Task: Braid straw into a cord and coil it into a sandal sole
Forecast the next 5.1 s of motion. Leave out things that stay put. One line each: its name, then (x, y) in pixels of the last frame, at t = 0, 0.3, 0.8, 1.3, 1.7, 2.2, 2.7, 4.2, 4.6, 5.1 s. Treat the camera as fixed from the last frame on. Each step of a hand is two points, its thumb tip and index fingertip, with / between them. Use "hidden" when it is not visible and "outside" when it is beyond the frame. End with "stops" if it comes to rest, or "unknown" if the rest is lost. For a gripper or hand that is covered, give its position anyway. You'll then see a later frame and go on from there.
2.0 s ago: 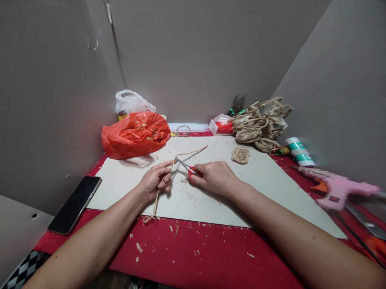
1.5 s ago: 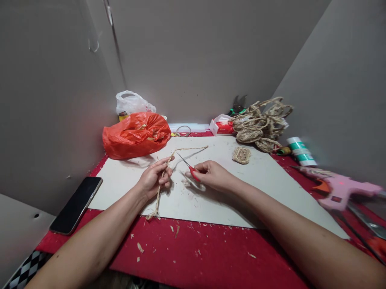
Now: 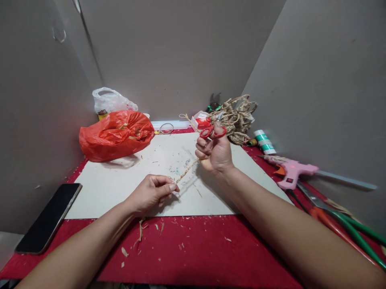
small red-handled scissors: (211, 128) (204, 130) (181, 159) (171, 173) (170, 174) (169, 168) (187, 148) (193, 144) (176, 160) (171, 169)
braided straw cord: (183, 175) (176, 171) (155, 165) (157, 167) (155, 168) (154, 167) (175, 178) (168, 166) (156, 160) (157, 160)
left hand: (178, 185)/(177, 191) (173, 180)/(177, 180) (156, 168)/(157, 164) (157, 170)/(156, 167) (156, 170)/(156, 169) (155, 168)/(157, 166) (173, 183)/(172, 185) (165, 175)/(171, 172) (155, 168)/(158, 163) (156, 169)/(160, 165)
right hand: (221, 116)/(208, 136) (206, 123)/(198, 135) (178, 165)/(188, 169) (176, 179)/(182, 177) (176, 178)/(182, 179) (171, 173)/(179, 178) (183, 142)/(181, 153) (185, 141)/(188, 149) (171, 167)/(180, 169) (176, 176)/(180, 171)

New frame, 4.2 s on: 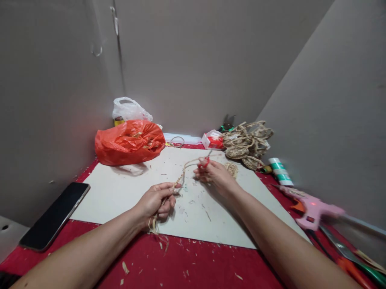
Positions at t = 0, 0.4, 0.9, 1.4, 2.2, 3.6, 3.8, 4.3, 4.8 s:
small red-handled scissors: (206, 161) (188, 176) (181, 183) (183, 182) (182, 184) stops
braided straw cord: (179, 181) (167, 172) (169, 173) (168, 173) (168, 172) (166, 173) (168, 170) (167, 165) (170, 167)
left hand: (176, 190)/(182, 187) (165, 180)/(169, 175) (167, 182)/(171, 178) (166, 182)/(170, 176) (169, 183)/(168, 179) (169, 181)/(164, 178) (169, 181)/(165, 178) (165, 176)/(166, 176) (167, 178)/(168, 179)
right hand: (198, 158)/(200, 166) (182, 182)/(191, 186) (185, 192)/(189, 187) (187, 186)/(192, 189) (186, 188)/(191, 191) (186, 190)/(192, 191) (183, 192)/(190, 192) (186, 190)/(191, 193) (184, 192)/(191, 189)

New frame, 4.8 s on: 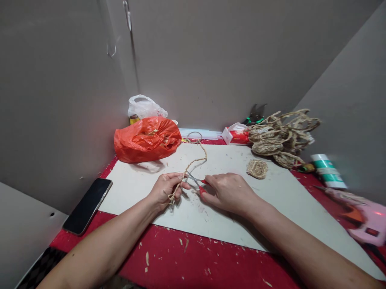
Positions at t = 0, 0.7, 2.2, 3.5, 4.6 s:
small red-handled scissors: (198, 182) (202, 178) (206, 182) (204, 179) (204, 179)
braided straw cord: (189, 165) (189, 163) (192, 163) (196, 161) (191, 160)
right hand: (204, 190)/(211, 187) (207, 184)/(213, 190) (212, 190)/(220, 192) (208, 184)/(214, 191) (205, 186)/(216, 192)

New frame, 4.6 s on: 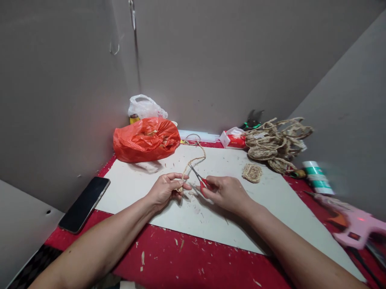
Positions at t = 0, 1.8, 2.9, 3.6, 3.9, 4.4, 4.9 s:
small red-handled scissors: (201, 181) (200, 194) (212, 172) (217, 167) (209, 177) (206, 174) (206, 174)
braided straw cord: (190, 162) (200, 180) (206, 155) (185, 169) (188, 177) (190, 174) (208, 166)
left hand: (187, 181)/(187, 179) (173, 162)/(183, 169) (199, 120)/(197, 125) (164, 108)/(166, 110) (170, 111)/(172, 112) (175, 120)/(176, 121) (205, 146)/(205, 157)
right hand: (202, 188)/(212, 194) (187, 195)/(190, 196) (213, 170)/(206, 183) (210, 169)/(225, 177) (208, 181)/(217, 180) (190, 180)/(190, 197) (207, 168)/(203, 175)

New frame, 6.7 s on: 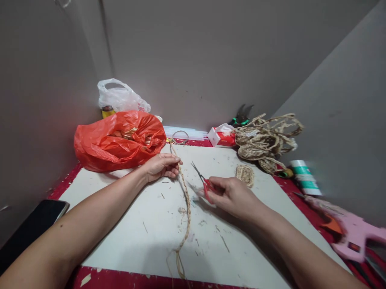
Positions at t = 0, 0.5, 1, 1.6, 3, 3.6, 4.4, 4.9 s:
small red-handled scissors: (204, 181) (198, 188) (197, 191) (199, 190) (202, 182) (203, 179) (179, 239) (201, 197)
braided straw cord: (188, 205) (187, 211) (184, 214) (184, 211) (182, 204) (199, 191) (169, 200) (158, 194)
left hand: (181, 160)/(181, 164) (186, 169)/(184, 173) (188, 172)/(185, 174) (186, 171)/(186, 174) (182, 161)/(181, 164) (180, 155)/(179, 157) (169, 151)/(170, 153) (169, 146)/(170, 145)
right hand: (200, 192)/(216, 199) (202, 197)/(210, 196) (201, 198)/(210, 200) (202, 198)/(212, 199) (203, 189)/(212, 196) (195, 184)/(201, 198) (181, 250)/(194, 251) (188, 208)/(203, 208)

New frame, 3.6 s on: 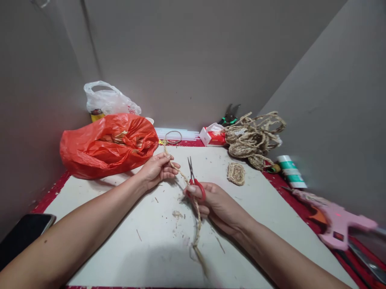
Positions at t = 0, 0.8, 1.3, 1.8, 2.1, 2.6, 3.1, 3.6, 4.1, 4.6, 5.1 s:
small red-handled scissors: (194, 181) (172, 248) (194, 201) (201, 192) (199, 194) stops
braided straw cord: (192, 193) (163, 204) (152, 199) (153, 206) (153, 212) (153, 218) stops
coiled straw sandal sole: (236, 173) (236, 173) (236, 173) (236, 173) (235, 170) (213, 166) (184, 170) (186, 169) (185, 170) (183, 171) (183, 167)
left hand: (172, 157)/(171, 159) (161, 153)/(162, 155) (161, 148)/(162, 147) (171, 152)/(169, 153) (174, 155)/(171, 156) (179, 160)/(175, 160) (179, 159)/(173, 162) (180, 159)/(176, 160) (179, 159)/(176, 159) (178, 157)/(176, 158) (179, 158)/(174, 160)
right hand: (187, 187)/(194, 200) (175, 257)/(188, 258) (181, 212)/(197, 211) (202, 192)/(204, 192) (234, 166)/(246, 172) (213, 165)/(216, 161) (185, 167)/(191, 147) (185, 166)/(184, 154) (186, 167)/(184, 154) (187, 167)/(187, 153) (186, 168)/(193, 156)

